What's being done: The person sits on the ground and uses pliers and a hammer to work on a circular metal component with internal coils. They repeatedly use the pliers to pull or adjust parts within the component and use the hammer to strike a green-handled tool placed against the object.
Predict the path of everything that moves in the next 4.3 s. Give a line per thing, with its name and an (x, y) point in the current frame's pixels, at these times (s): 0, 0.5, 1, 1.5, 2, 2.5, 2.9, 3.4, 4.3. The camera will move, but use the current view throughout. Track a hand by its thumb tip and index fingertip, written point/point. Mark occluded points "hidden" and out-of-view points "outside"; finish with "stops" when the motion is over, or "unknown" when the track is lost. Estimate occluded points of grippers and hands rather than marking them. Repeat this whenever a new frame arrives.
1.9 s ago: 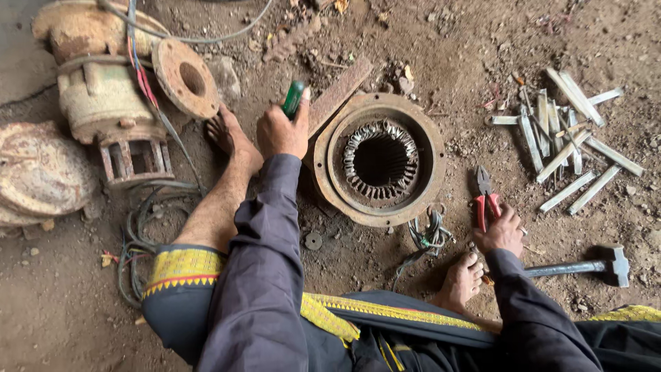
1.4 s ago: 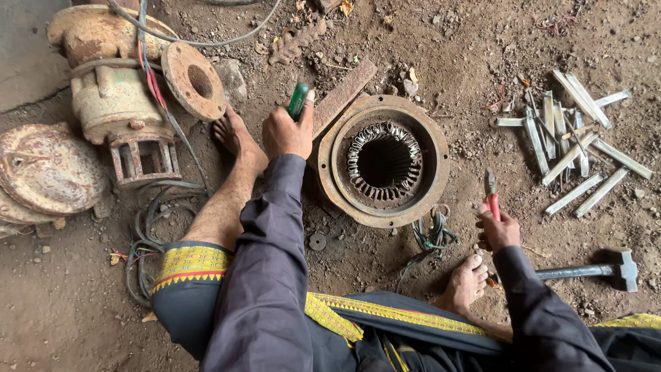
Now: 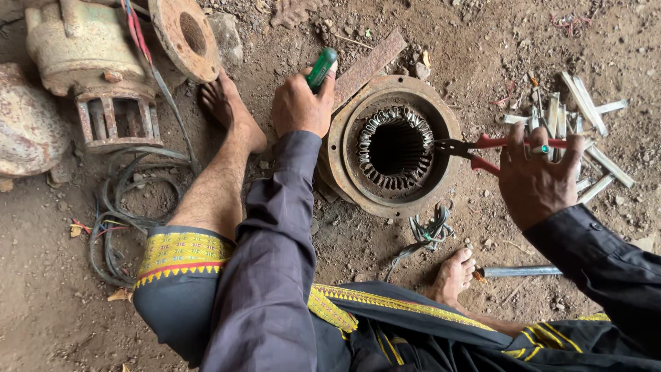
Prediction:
red-handled pliers: (481, 151) (474, 149) (466, 145) (527, 190) (505, 225) (492, 228) (493, 229) (492, 230) (480, 168)
green-handled screwdriver: (320, 70) (320, 70) (320, 69) (346, 81) (381, 134) (366, 140) (358, 145) (363, 147) (366, 196)
left hand: (329, 72)/(321, 88) (328, 72)/(321, 88) (327, 70)/(318, 84) (361, 73)/(347, 75) (402, 137)/(400, 133) (381, 136)/(380, 132) (377, 136)/(377, 134) (379, 136)/(377, 137) (381, 203)/(366, 203)
right hand: (506, 167)/(510, 146) (491, 164)/(487, 134) (478, 154)/(489, 144) (517, 215)/(518, 200) (493, 249)/(494, 231) (482, 253)/(486, 238) (484, 253)/(482, 238) (483, 253)/(482, 239) (483, 190)/(479, 158)

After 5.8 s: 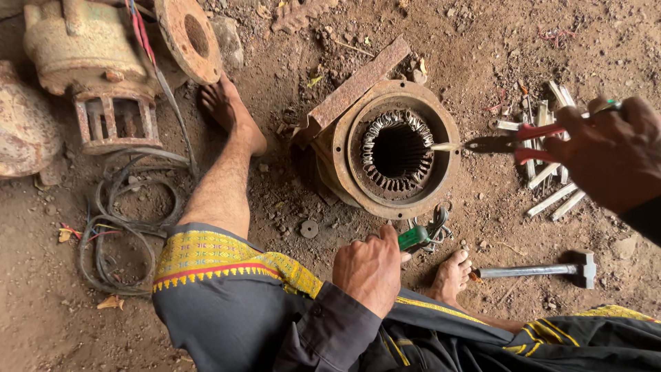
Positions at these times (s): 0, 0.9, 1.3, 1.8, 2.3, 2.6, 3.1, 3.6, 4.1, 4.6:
red-handled pliers: (522, 144) (659, 151) (600, 207) (590, 209) (571, 214) (585, 211) (570, 203) (533, 195) (505, 196) (482, 162)
green-handled screwdriver: (409, 240) (398, 234) (389, 232) (384, 230) (381, 230) (384, 230) (409, 246) (455, 320) hidden hidden
pale insulation strip: (442, 147) (529, 123) (601, 132) (616, 136) (557, 157) stops
left hand: (387, 254)/(381, 228) (382, 247)/(374, 233) (379, 243)/(369, 229) (376, 246)/(365, 235) (373, 246)/(363, 233) (377, 246)/(365, 239) (391, 261)/(380, 249) (238, 101)/(223, 100) (224, 90)/(206, 89) (225, 71)/(212, 75)
right hand: (567, 156)/(556, 147) (632, 186)/outside (583, 218)/(579, 213) (564, 223)/(564, 216) (559, 227)/(554, 221) (561, 226)/(559, 217) (553, 230)/(553, 226) (520, 233)/(517, 223) (501, 215)/(503, 194) (524, 184)/(489, 163)

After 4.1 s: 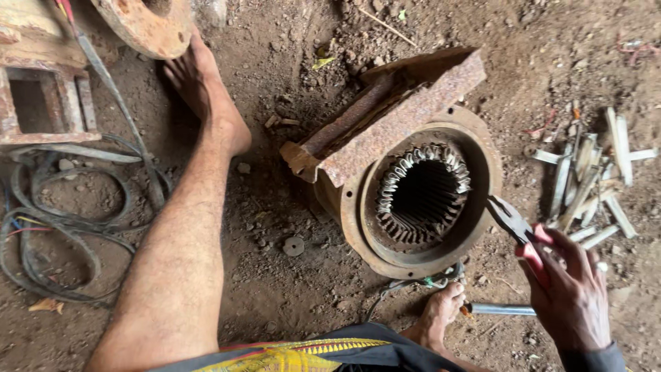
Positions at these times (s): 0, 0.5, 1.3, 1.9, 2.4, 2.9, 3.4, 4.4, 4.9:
red-handled pliers: (530, 244) (588, 294) (640, 357) (635, 344) outside outside outside outside outside
green-handled screwdriver: hidden hidden (426, 332) (419, 321) (416, 296) (424, 146) (448, 148) (464, 140) (461, 140)
left hand: (198, 47)/(175, 38) (201, 22)/(182, 21) (399, 330)/(397, 308) (385, 321)/(382, 310) (408, 312)/(398, 286) (447, 157)/(444, 154) (465, 162)/(463, 144) (473, 159)/(459, 135) (467, 155)/(460, 132)
right hand: (521, 264)/(528, 241) (555, 234)/(522, 203) (548, 191)/(522, 159) (550, 165)/(516, 144) (553, 235)/(554, 196) (478, 301)/(471, 277) (481, 302)/(467, 289) (483, 305)/(467, 292) (477, 303)/(464, 303)

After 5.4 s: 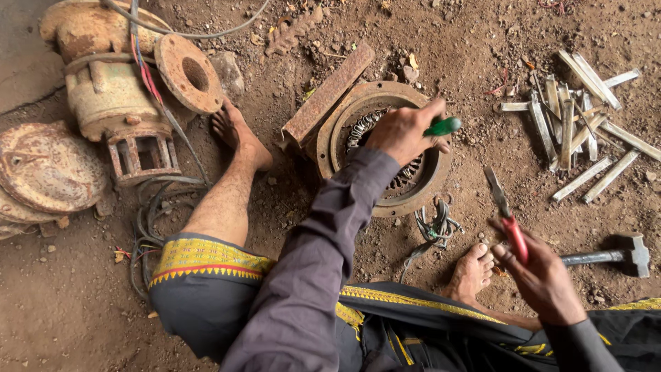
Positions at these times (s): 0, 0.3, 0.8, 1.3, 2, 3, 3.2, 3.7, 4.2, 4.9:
red-handled pliers: (508, 219) (529, 168) (524, 196) (508, 211) stops
green-handled screwdriver: (439, 128) (450, 129) (438, 127) (431, 124) (437, 117) (413, 130) (390, 105) (406, 111) (417, 116) (422, 115)
metal-handled hammer: (605, 256) (605, 256) (605, 256) (608, 256) (537, 136) (487, 145) (495, 168) (509, 218) (505, 220) (499, 222)
left hand: (450, 131)/(437, 119) (452, 130)/(445, 116) (451, 140)/(438, 118) (445, 138)/(431, 116) (451, 133)/(433, 107) (422, 131)/(415, 115) (406, 121)/(398, 107) (417, 123)/(411, 110) (429, 126)/(418, 113) (435, 126)/(421, 106)
right hand: (496, 252)/(498, 231) (500, 204)/(520, 178) (508, 201)/(527, 205) (551, 231)/(547, 247) (531, 219)/(521, 223) (506, 226)/(506, 217) (516, 244)/(505, 240) (536, 279)/(522, 282) (535, 283)/(523, 283) (530, 284)/(519, 284)

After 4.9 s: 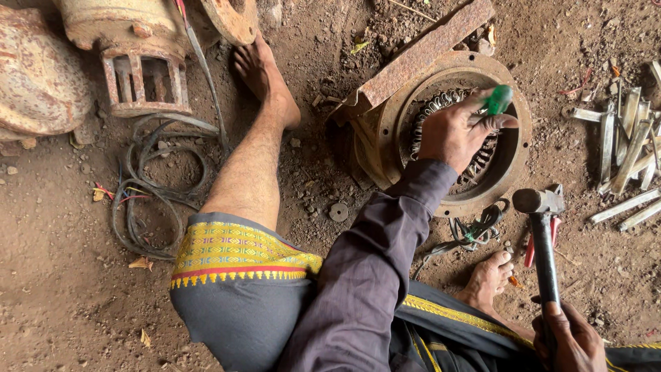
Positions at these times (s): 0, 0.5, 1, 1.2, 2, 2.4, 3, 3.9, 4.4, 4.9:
green-handled screwdriver: (496, 102) (469, 101) (409, 154) (449, 138) (490, 155) (508, 155) (527, 151) (490, 107) (488, 115) (496, 120)
metal-handled hammer: (542, 238) (534, 241) (521, 268) (516, 272) (508, 260) (506, 250) (655, 232) (636, 272) (619, 271) (609, 267)
left hand: (508, 119)/(498, 92) (472, 110)/(480, 104) (392, 155)/(409, 143) (460, 144)/(461, 126) (497, 158)/(503, 131) (500, 162)/(509, 138) (503, 142)/(528, 131) (481, 125)/(496, 88) (494, 132)/(502, 115) (484, 139)/(506, 97)
right hand: (553, 303)/(536, 298) (546, 309)/(531, 305) (530, 329)/(518, 331) (523, 322)/(510, 332) (511, 310)/(498, 321) (510, 303)/(498, 312) (625, 313)/(593, 294) (623, 290)/(582, 285) (608, 285)/(573, 286) (597, 286)/(565, 289)

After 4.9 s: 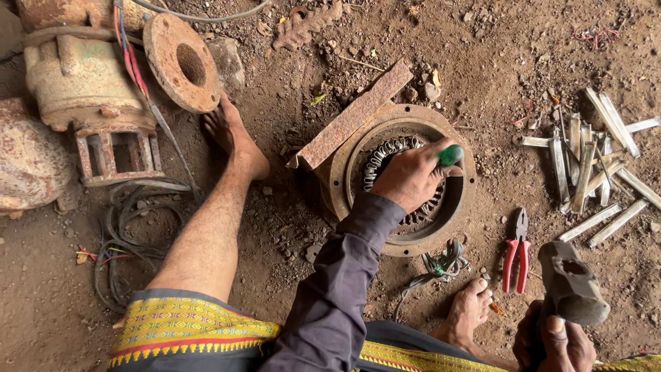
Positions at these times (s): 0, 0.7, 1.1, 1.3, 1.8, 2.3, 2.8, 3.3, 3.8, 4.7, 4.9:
green-handled screwdriver: (447, 157) (463, 153) (471, 150) (476, 149) (486, 145) (498, 144) (500, 150) (491, 153) (478, 176) (445, 143) (450, 154)
metal-handled hammer: (568, 293) (498, 161) (525, 157) (527, 160) (542, 165) (559, 168) (578, 172) (572, 176) (611, 274) (592, 278) (592, 275)
left hand: (440, 174)/(451, 137) (456, 155)/(464, 150) (476, 155)/(482, 149) (456, 149)/(490, 129) (483, 156)/(509, 134) (480, 150)/(494, 141) (486, 163)/(490, 150) (476, 161)/(485, 157) (472, 181)/(482, 177) (445, 159)/(449, 127) (448, 165)/(453, 133)
right hand: (557, 315)/(533, 318) (510, 189)/(519, 202) (522, 185)/(541, 201) (531, 185)/(543, 201) (544, 189)/(542, 208) (556, 184)/(553, 193) (566, 183)/(565, 187) (562, 197)/(549, 212) (597, 285)/(585, 297) (585, 289)/(569, 296) (580, 289)/(570, 300)

